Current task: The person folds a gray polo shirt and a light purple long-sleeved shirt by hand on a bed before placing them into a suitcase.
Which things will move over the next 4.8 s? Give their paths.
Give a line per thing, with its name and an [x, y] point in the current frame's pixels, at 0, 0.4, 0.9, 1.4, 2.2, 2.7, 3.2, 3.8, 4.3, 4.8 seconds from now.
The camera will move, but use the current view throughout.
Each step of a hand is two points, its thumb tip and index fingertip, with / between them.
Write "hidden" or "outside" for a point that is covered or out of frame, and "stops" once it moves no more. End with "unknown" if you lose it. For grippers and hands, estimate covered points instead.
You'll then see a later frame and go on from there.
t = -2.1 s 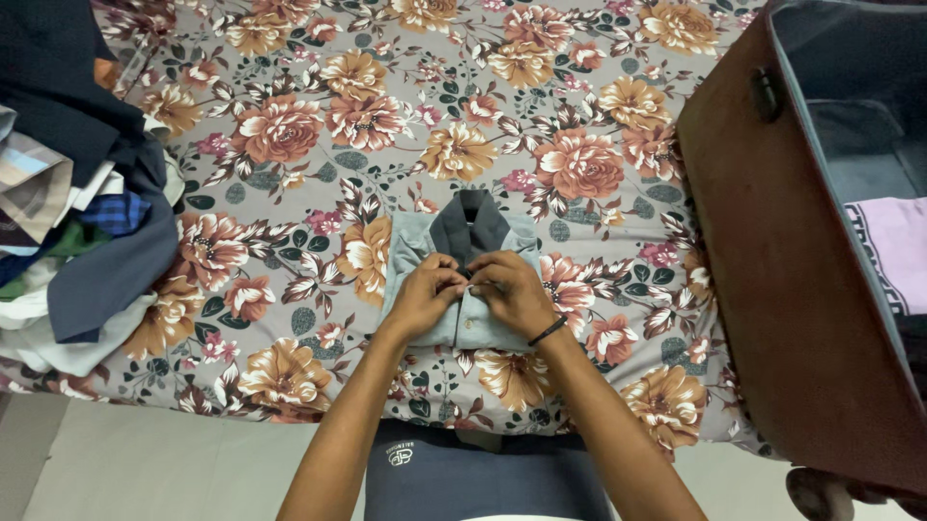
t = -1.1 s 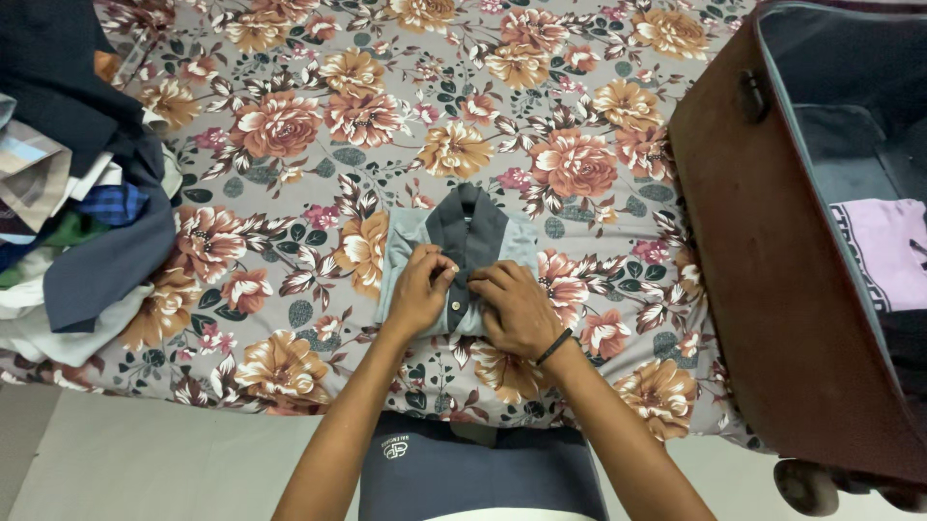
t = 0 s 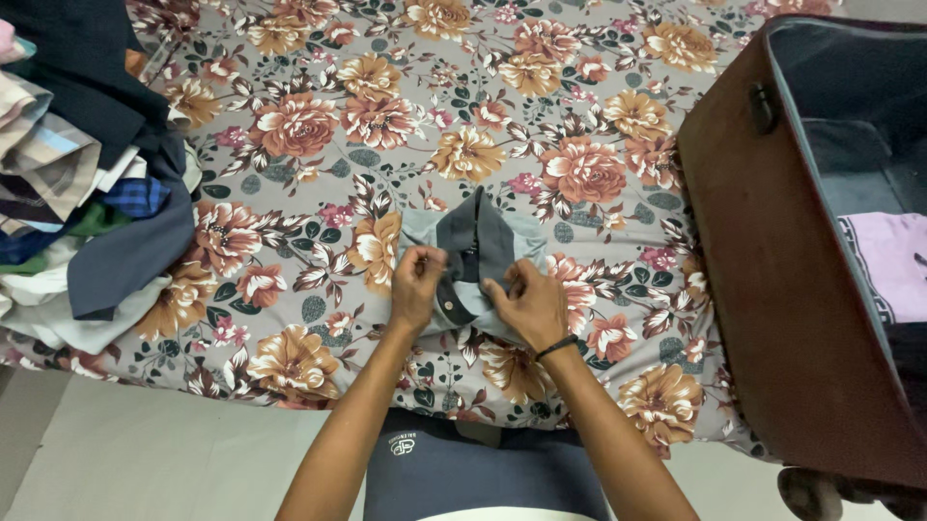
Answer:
gray polo shirt with dark collar: [469, 271] [474, 272] [470, 274] [470, 279] [469, 276] [472, 262] [492, 186] [498, 144] [474, 99] [546, 47]
left hand: [443, 254]/[440, 256] [464, 277]/[454, 265] [445, 236]/[440, 243] [455, 273]/[438, 251] [419, 318]/[424, 249] [428, 241]/[430, 243] [399, 167]/[457, 179] [447, 78]/[438, 23] outside outside
right hand: [487, 285]/[511, 286] [501, 282]/[509, 272] [519, 236]/[511, 230] [476, 302]/[494, 260] [502, 319]/[508, 283] [505, 245]/[507, 250] [544, 180]/[538, 191] [595, 68]/[603, 89] [628, 14]/outside outside

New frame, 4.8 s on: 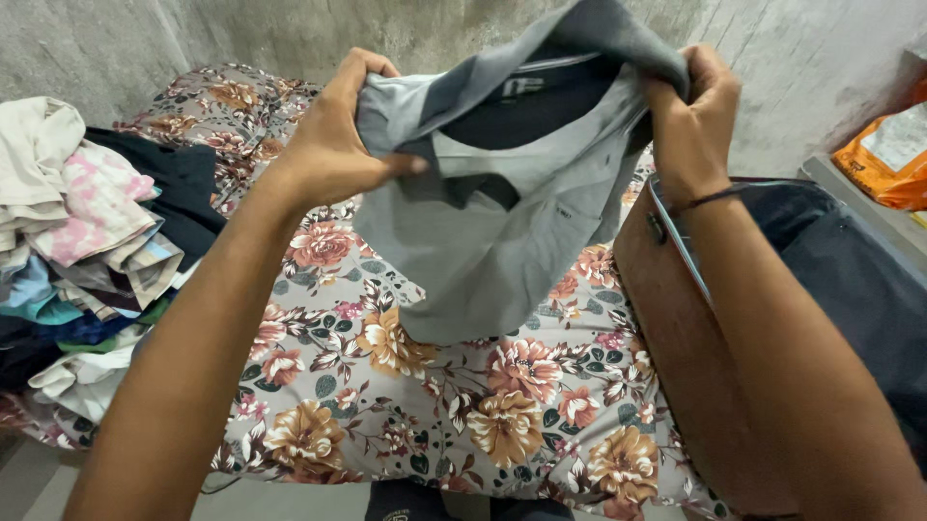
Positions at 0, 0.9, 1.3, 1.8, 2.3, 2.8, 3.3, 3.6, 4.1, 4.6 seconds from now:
gray polo shirt with dark collar: [492, 188] [482, 205] [480, 166] [490, 162] [501, 201] [501, 191] [496, 149] [487, 139] [526, 243] [511, 227]
left hand: [419, 168]/[394, 86] [358, 114]/[336, 70] outside [308, 2]/[307, 3] outside [516, 58]/[507, 15] outside [398, 20]/outside [458, 187]/[453, 150] [527, 195]/[500, 136]
right hand: [646, 77]/[654, 83] [648, 131]/[637, 108] [719, 30]/[723, 15] outside/[742, 2] [632, 4]/[603, 14] [552, 113]/outside [448, 261]/[471, 192] [508, 186]/[515, 163] [504, 183]/[524, 145] [525, 145]/[538, 103]

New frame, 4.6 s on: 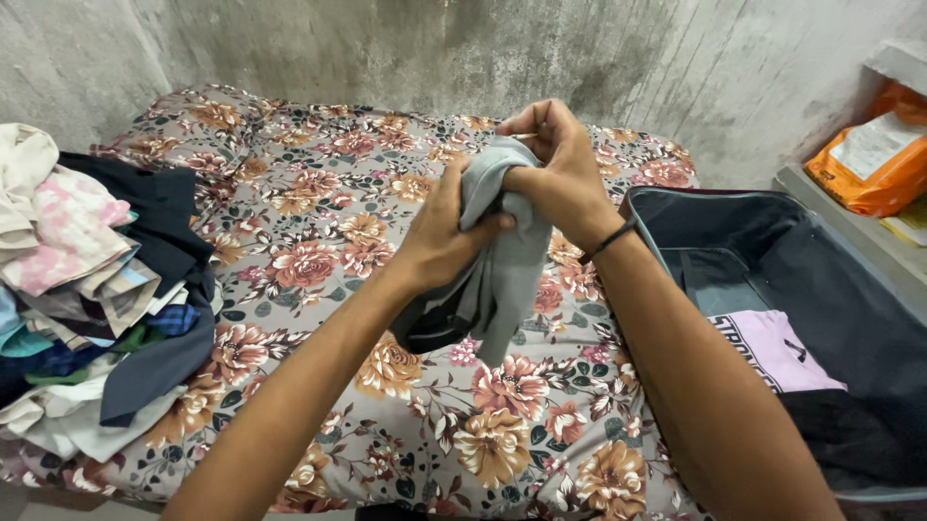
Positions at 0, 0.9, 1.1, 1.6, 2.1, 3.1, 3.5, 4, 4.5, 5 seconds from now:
gray polo shirt with dark collar: [492, 253] [457, 210] [461, 199] [336, 237] [270, 240] [78, 90] outside stops
left hand: [508, 220]/[479, 161] [448, 196]/[422, 154] [461, 248]/[392, 163] [333, 265]/[286, 214] [244, 275]/[199, 230] [22, 270]/outside [16, 259]/outside [55, 273]/[26, 247] [189, 308]/[139, 280] [353, 313]/[312, 269]
right hand: [504, 170]/[516, 128] [459, 234]/[462, 210] [457, 210]/[449, 196] [357, 254]/[365, 207] [270, 293]/[290, 239] [47, 162]/[46, 97] [65, 281]/[26, 231] [88, 313]/[57, 253] [211, 309]/[203, 258] [349, 329]/[351, 273]

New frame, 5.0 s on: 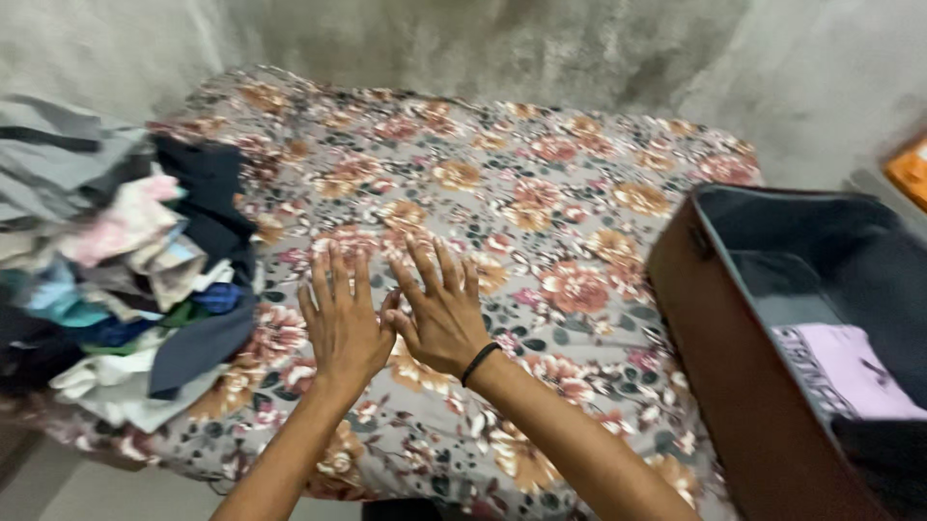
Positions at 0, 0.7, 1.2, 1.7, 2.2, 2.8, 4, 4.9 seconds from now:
light purple shirt with STRONGER print: [843, 372] [843, 372] [843, 372] [843, 372] [843, 372] [843, 372] [814, 354] [636, 279]
left hand: [395, 300]/[357, 255] [610, 309]/[587, 259] [737, 330]/[716, 273] [836, 346]/[828, 294] [823, 360]/[846, 305] [791, 390]/[828, 338] [798, 349]/[831, 303] [607, 250]/[626, 222]
right hand: [391, 316]/[395, 260] [624, 320]/[644, 270] [747, 348]/[773, 294] [835, 359]/[862, 314] [831, 373]/[858, 333] [782, 404]/[799, 362] [899, 352]/[905, 341] [672, 261]/[684, 224]

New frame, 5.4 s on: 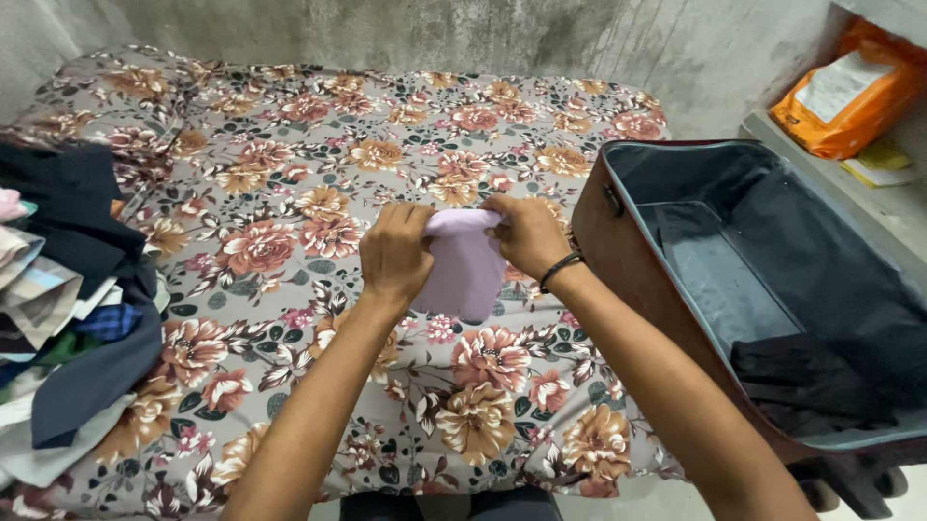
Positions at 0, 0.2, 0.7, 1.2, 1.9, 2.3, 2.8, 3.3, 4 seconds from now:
light purple shirt with STRONGER print: [462, 260] [452, 253] [436, 347] [435, 346] [432, 339] stops
left hand: [420, 235]/[432, 215] [407, 255]/[414, 239] [418, 373]/[415, 362] [425, 340]/[419, 312] [417, 341]/[416, 315] [412, 338]/[418, 308] [413, 338]/[414, 321] [406, 333]/[405, 311] [403, 344]/[403, 332]
right hand: [493, 235]/[485, 211] [488, 244]/[469, 229] [479, 370]/[468, 362] [449, 341]/[439, 316] [429, 328]/[431, 314] [427, 332]/[434, 322] [432, 342]/[423, 320] [432, 356]/[432, 343] [423, 354]/[420, 334]

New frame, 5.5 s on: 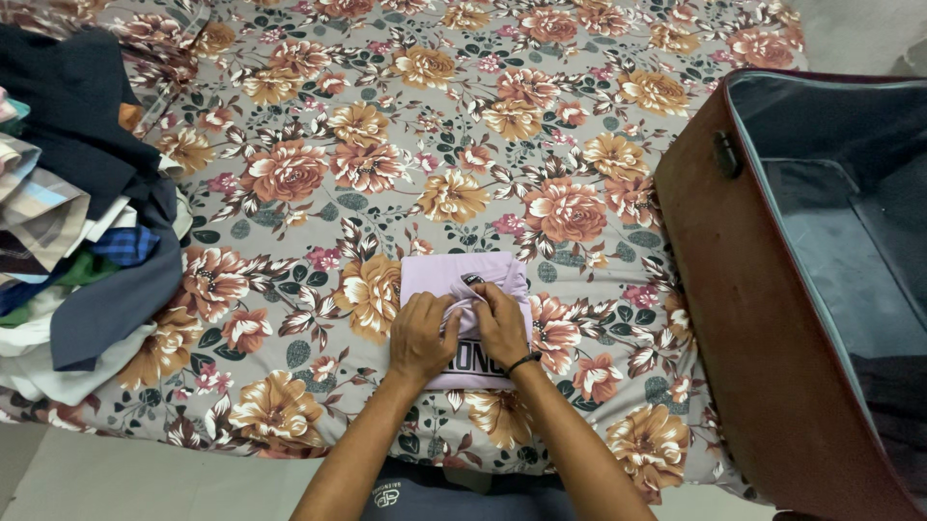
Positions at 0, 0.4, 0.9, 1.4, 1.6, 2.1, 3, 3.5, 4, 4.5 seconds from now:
light purple shirt with STRONGER print: [465, 318] [464, 317] [463, 320] [466, 322] [464, 323] [466, 324] [469, 326] [466, 311] [466, 311] [473, 270]
left hand: [457, 312]/[448, 301] [438, 313]/[433, 297] [447, 319]/[453, 297] [449, 321]/[450, 298] [450, 322]/[450, 296] [460, 312]/[443, 308] [436, 319]/[427, 293] [445, 288]/[445, 242] [453, 283]/[457, 239] [394, 231]/[395, 193]
right hand: [476, 298]/[471, 293] [468, 306]/[470, 308] [478, 305]/[480, 285] [514, 296]/[531, 279] [503, 301]/[509, 289] [494, 304]/[510, 290] [495, 290]/[517, 300] [506, 273]/[487, 262] [485, 285]/[478, 263] [526, 223]/[526, 200]

